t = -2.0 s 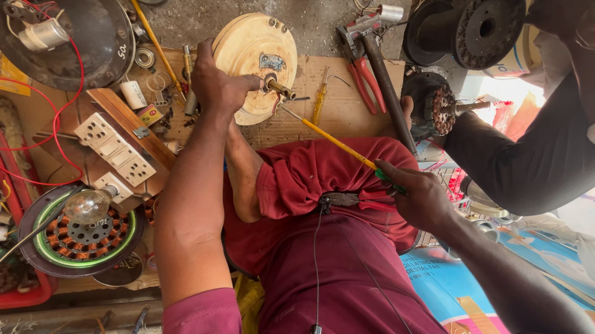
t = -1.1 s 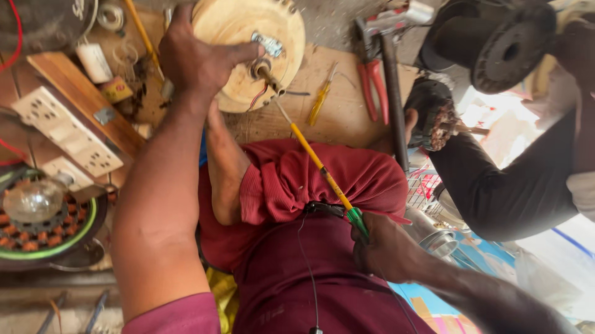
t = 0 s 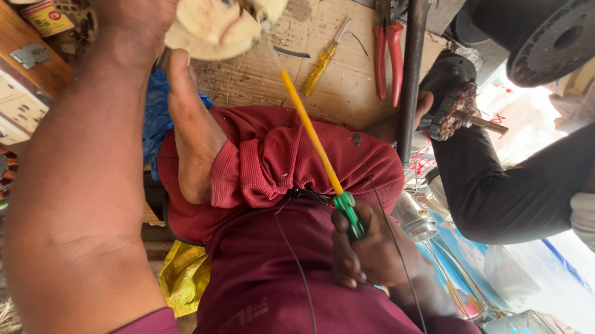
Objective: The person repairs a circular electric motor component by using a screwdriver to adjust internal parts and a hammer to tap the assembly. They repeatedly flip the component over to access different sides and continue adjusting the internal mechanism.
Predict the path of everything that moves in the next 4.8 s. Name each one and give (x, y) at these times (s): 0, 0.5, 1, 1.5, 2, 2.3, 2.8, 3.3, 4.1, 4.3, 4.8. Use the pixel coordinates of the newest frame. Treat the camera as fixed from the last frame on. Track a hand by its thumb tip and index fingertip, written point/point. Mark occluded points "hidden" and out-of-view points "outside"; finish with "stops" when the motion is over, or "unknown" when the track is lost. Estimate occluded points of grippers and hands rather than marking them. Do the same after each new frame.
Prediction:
round cream fan motor housing: (223, 14) (228, 5) (210, 10) (212, 13) (209, 14) (209, 3) outside outside outside (209, 40) (317, 47)
long yellow screwdriver with green handle: (318, 148) (354, 138) (325, 157) (324, 157) (321, 161) (309, 160) (279, 144) (277, 157) (287, 161) (279, 180) (369, 167)
left hand: (226, 8)/outside (220, 23)/outside (208, 32)/outside (207, 27)/outside (206, 31)/outside (216, 27)/outside (228, 2)/outside outside (219, 19)/outside (230, 63)/outside (292, 90)/(280, 31)
right hand: (340, 259)/(343, 227) (364, 229)/(367, 204) (361, 223)/(366, 199) (360, 219)/(362, 196) (357, 227)/(358, 196) (342, 236)/(346, 202) (319, 236)/(322, 229) (302, 250)/(307, 234) (312, 271)/(307, 240) (309, 258)/(297, 229) (356, 247)/(369, 212)

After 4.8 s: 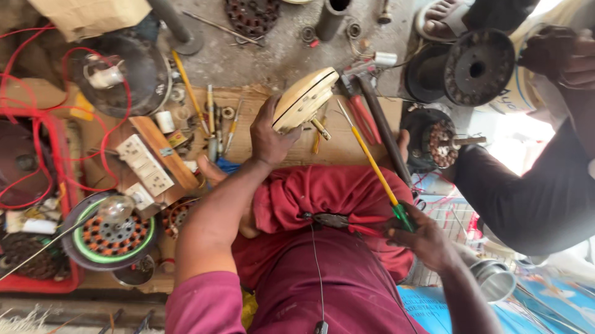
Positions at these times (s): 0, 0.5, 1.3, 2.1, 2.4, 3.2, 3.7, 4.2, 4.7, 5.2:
round cream fan motor housing: (304, 100) (255, 121) (242, 116) (242, 115) (242, 115) (240, 116) (240, 109) (246, 115) stops
long yellow screwdriver with green handle: (376, 169) (353, 181) (328, 178) (327, 176) (327, 176) (323, 178) (320, 182) (320, 186) (319, 180) (319, 171)
left hand: (299, 129)/(282, 99) (257, 134)/(236, 96) (244, 121)/(214, 86) (243, 120)/(214, 84) (244, 119)/(213, 83) (243, 119)/(212, 83) (249, 117)/(212, 78) (249, 116)/(214, 89) (248, 118)/(216, 105) (245, 119)/(222, 116)
right hand: (393, 234)/(395, 207) (381, 222)/(381, 200) (368, 215)/(358, 196) (366, 215)/(355, 195) (367, 214)/(356, 195) (360, 217)/(358, 192) (368, 230)/(367, 225) (361, 238)/(362, 233) (364, 239)/(353, 226) (369, 232)/(353, 214)

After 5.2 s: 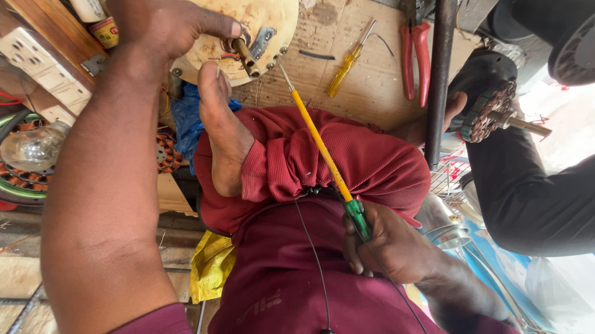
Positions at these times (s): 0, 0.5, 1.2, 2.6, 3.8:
round cream fan motor housing: (234, 28) (234, 36) (327, 62) (232, 54) (230, 53)
long yellow screwdriver with green handle: (325, 154) (325, 138) (414, 182) (340, 183) (334, 179)
left hand: (234, 29)/(194, 7) (233, 30)/(207, 19) (308, 103)/(281, 13) (231, 69)/outside (234, 63)/outside
right hand: (363, 262)/(351, 231) (361, 252)/(354, 215) (400, 276)/(396, 253) (385, 228)/(375, 210) (370, 238)/(371, 208)

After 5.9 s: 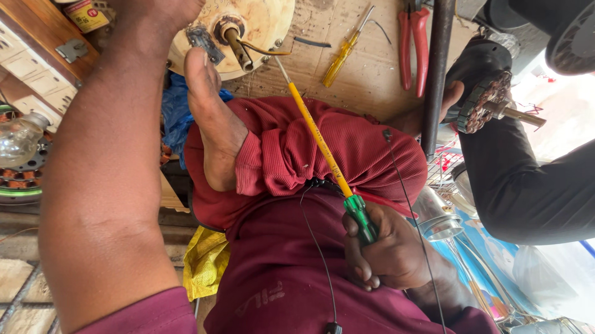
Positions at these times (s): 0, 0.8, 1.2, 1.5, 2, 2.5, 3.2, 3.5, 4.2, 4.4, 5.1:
round cream fan motor housing: (228, 24) (258, 78) (291, 64) (290, 56) (280, 47) (288, 51) (282, 42) (283, 46) (282, 48) (281, 46) (274, 47)
long yellow screwdriver with green handle: (325, 152) (399, 164) (381, 12) outside stops
left hand: (242, 25)/outside (289, 78)/(252, 30) (307, 5)/outside outside (330, 8)/outside (331, 12)/outside (334, 18)/outside (320, 15)/outside (322, 17)/outside (322, 19)/outside (329, 1)/outside
right hand: (359, 270)/(352, 228) (417, 223)/(418, 199) (372, 108)/(384, 87) (385, 65)/(387, 44) (341, 87)/(344, 70) (348, 57)/(333, 91) (333, 94)/(322, 102) (357, 83)/(343, 92) (335, 62)/(331, 96) (337, 69)/(325, 107) (348, 95)/(372, 43)

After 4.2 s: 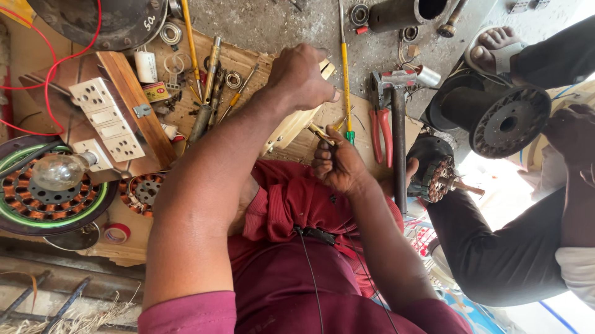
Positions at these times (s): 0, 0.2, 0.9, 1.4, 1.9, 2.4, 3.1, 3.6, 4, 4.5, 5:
round cream fan motor housing: (297, 111) (297, 110) (294, 110) (292, 111) (292, 112) (288, 121) (286, 120) (337, 125) (294, 107) stops
left hand: (325, 95)/(320, 59) (326, 96)/(318, 63) (331, 87)/(306, 45) (328, 90)/(305, 49) (327, 85)/(301, 46) (269, 100)/(255, 86) (325, 108)/(313, 124) (347, 141)/(350, 137) (322, 115)/(314, 120) (322, 117)/(312, 126) (320, 121)/(309, 128)
right hand: (331, 123)/(329, 145) (333, 127)/(324, 152) (342, 142)/(357, 111) (334, 131)/(335, 130) (353, 119)/(336, 140) (326, 145)/(321, 131) (324, 142)/(311, 145) (287, 141)/(287, 133) (359, 175)/(360, 167) (356, 170)/(360, 165) (357, 156)/(368, 149)

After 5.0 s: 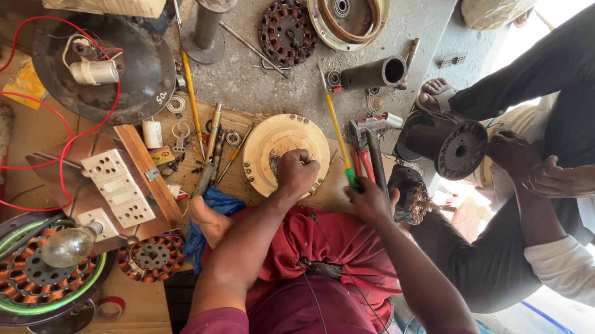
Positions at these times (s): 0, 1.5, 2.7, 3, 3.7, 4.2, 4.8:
round cream fan motor housing: (286, 156) (274, 187) (279, 188) (278, 187) (279, 187) (280, 186) (284, 171)
long yellow screwdriver with green handle: (338, 132) (388, 143) (372, 152) (375, 131) (381, 123) (367, 121) (390, 137)
left hand: (311, 164)/(302, 172) (297, 195)/(293, 174) (302, 185)/(282, 186) (300, 183)/(281, 186) (303, 186)/(271, 153) (302, 182)/(271, 154) (308, 170)/(274, 142)
right hand: (346, 190)/(354, 183) (410, 149)/(471, 124) (392, 163)/(428, 136) (397, 135)/(445, 105) (457, 90)/(454, 80) (451, 82)/(439, 93) (456, 109)/(446, 117)

